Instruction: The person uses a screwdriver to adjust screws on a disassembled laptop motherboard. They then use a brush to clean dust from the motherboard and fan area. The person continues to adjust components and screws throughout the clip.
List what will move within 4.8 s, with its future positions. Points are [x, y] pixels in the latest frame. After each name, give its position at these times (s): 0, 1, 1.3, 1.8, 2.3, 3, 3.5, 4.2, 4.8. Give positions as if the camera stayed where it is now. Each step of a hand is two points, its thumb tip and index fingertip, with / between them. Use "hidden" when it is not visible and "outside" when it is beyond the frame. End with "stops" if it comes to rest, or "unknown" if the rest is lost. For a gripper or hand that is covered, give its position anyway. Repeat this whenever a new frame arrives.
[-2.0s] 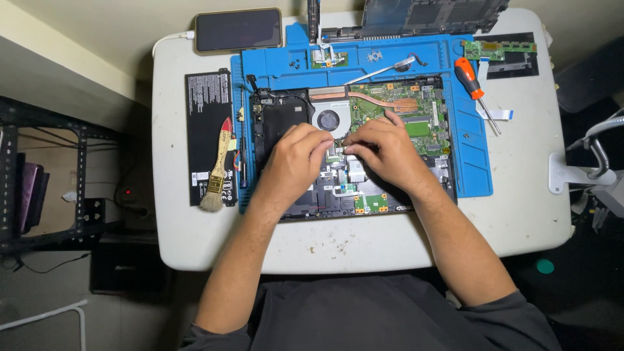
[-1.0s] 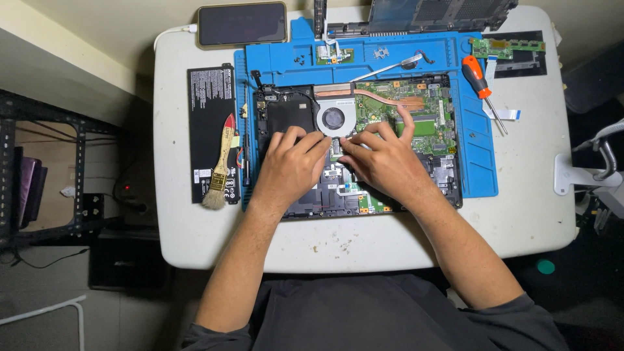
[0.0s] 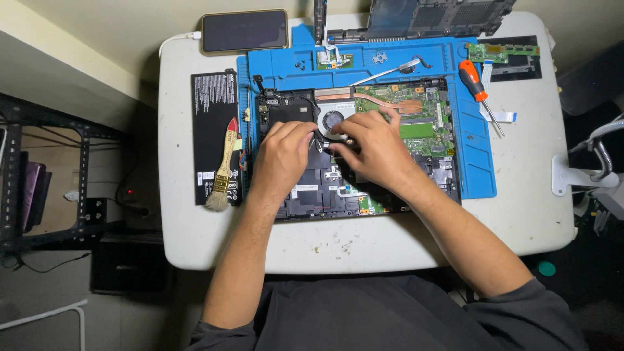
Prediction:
thin black laptop cable: [327, 138] [321, 131] [321, 121] [321, 129] stops
left hand: [309, 133]/[317, 127] [308, 135]/[319, 122] [314, 139]/[323, 128] [306, 138]/[316, 116] [294, 136]/[310, 119] [272, 107]/[270, 71] [272, 119]/[270, 75] [283, 128]/[276, 117] [287, 129]/[278, 116]
right hand: [333, 147]/[333, 135] [360, 140]/[359, 132] [367, 140]/[367, 135] [345, 164]/[350, 124] [332, 163]/[333, 126] [348, 157]/[353, 113] [352, 152]/[354, 114] [350, 153]/[353, 115] [409, 113]/[426, 75]

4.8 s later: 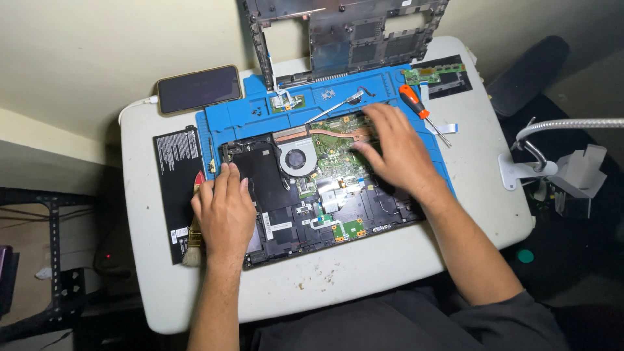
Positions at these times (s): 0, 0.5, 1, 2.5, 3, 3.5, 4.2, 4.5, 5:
wooden paintbrush with red tip: [195, 222] [195, 222] [195, 222] [195, 222] [195, 222] [195, 222] [191, 221] [163, 211] [338, 138]
left hand: [244, 179]/[234, 168] [243, 177]/[235, 165] [238, 178]/[234, 165] [311, 252]/[333, 245] [327, 248]/[334, 244] [328, 248]/[330, 247] [195, 232]/[184, 225] [174, 228]/[163, 222] [358, 142]/[350, 136]
right hand: [355, 145]/[363, 110] [355, 141]/[369, 105] [356, 137]/[369, 115] [364, 126]/[367, 119] [367, 119]/[364, 111] [334, 167]/[331, 130] [396, 118]/[396, 130] [416, 129]/[414, 154] [400, 128]/[404, 134]

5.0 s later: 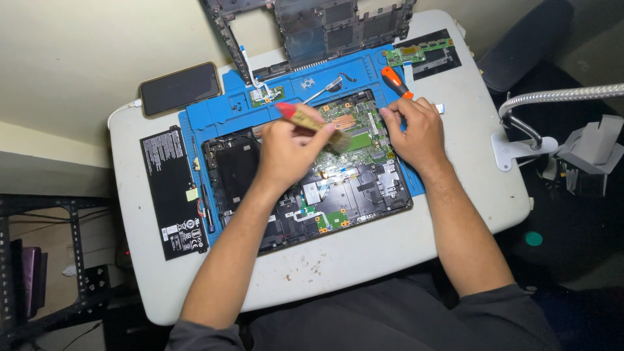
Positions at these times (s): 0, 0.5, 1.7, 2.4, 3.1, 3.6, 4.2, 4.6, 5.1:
wooden paintbrush with red tip: [314, 126] [355, 88] [331, 98] [313, 142] [340, 130] [383, 124] [374, 97] [371, 98] [378, 101]
left hand: [334, 129]/[327, 123] [370, 94]/[362, 96] [329, 101]/[325, 104] [327, 146]/[321, 148] [350, 132]/[344, 135] [396, 134]/[384, 134] [385, 100]/[381, 105] [380, 102]/[376, 106] [389, 111]/[381, 111]
right hand: [384, 110]/[390, 116] [395, 110]/[393, 109] [400, 106]/[398, 103] [391, 107]/[392, 104] [391, 110]/[393, 105] [394, 107]/[393, 104] [400, 109]/[395, 104] stops

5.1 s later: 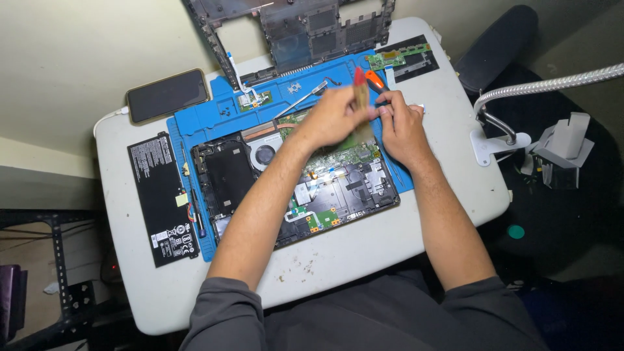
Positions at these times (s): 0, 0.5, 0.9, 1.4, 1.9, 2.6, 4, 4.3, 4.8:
wooden paintbrush with red tip: [362, 102] [372, 104] [354, 121] [289, 103] [252, 122] [192, 130] [160, 183] [161, 184] [161, 194]
left hand: [373, 112]/[365, 111] [380, 115]/[377, 113] [364, 138]/[360, 133] [302, 112]/[290, 116] [267, 125]/[260, 131] [201, 126]/[195, 139] [164, 194]/[156, 183] [166, 192]/[159, 187] [170, 201]/[160, 198]
right hand: [385, 110]/[379, 104] [384, 111]/[381, 104] [382, 109]/[376, 104] [375, 112]/[375, 105] [372, 110]/[373, 104] [371, 112]/[371, 105] [365, 115]/[367, 109] [364, 116]/[365, 108] [372, 107]/[376, 105]

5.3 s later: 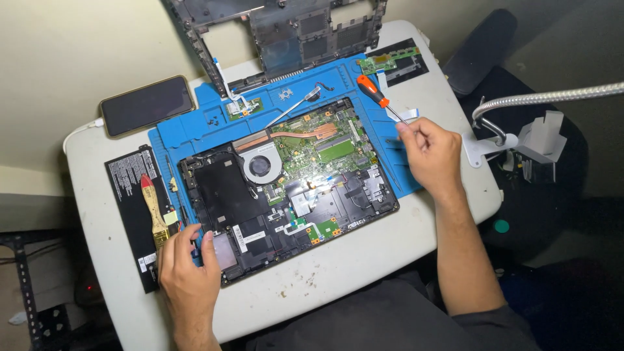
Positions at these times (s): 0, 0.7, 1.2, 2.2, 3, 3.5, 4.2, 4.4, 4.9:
blue-capped precision screwdriver: [185, 216] [192, 218] [147, 245] [219, 250] [234, 255] [239, 254] [234, 255] [236, 257] [228, 222]
left hand: [205, 234]/[198, 226] [201, 239]/[182, 222] [124, 266]/[118, 263] [170, 274]/[182, 264] [182, 273]/[194, 265] [190, 270]/[201, 262] [187, 273]/[196, 264] [187, 273]/[197, 266] [186, 241]/[186, 233]
right hand: [400, 127]/[403, 144] [390, 143]/[390, 138] [390, 143]/[388, 140] [336, 208]/[347, 194] [331, 230]/[346, 206] [329, 228]/[345, 206] [327, 228]/[342, 205] [326, 228]/[341, 204] [329, 210]/[335, 160]

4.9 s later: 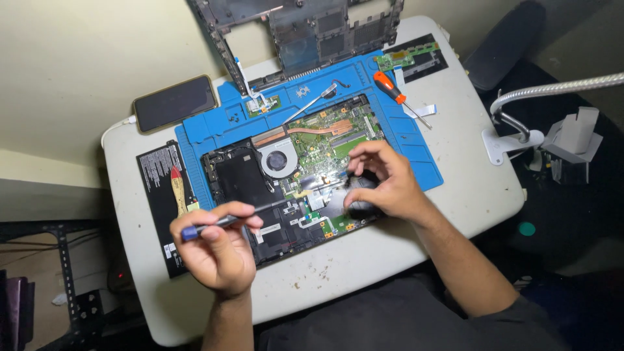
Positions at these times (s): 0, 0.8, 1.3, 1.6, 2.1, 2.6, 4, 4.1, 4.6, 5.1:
blue-capped precision screwdriver: [249, 213] [329, 64] [331, 68] [340, 73] [343, 67] [341, 71] [322, 66] [295, 68] [220, 177] [145, 246]
left hand: [210, 227]/[210, 220] [338, 40]/[332, 42] [346, 53]/[335, 51] [344, 58]/[355, 21] [355, 54]/[359, 31] [357, 60]/[358, 41] [338, 67]/[336, 33] [306, 62]/[279, 28] [216, 169]/[155, 157] [121, 244]/[57, 263]
right hand: [345, 205]/[352, 156] [330, 96]/[329, 92] [329, 98]/[329, 95] [340, 76]/[328, 58] [333, 68]/[340, 54] [338, 71]/[337, 53] [383, 100]/[381, 86] [396, 116]/[392, 106] [402, 142]/[402, 140] [402, 138]/[406, 139]

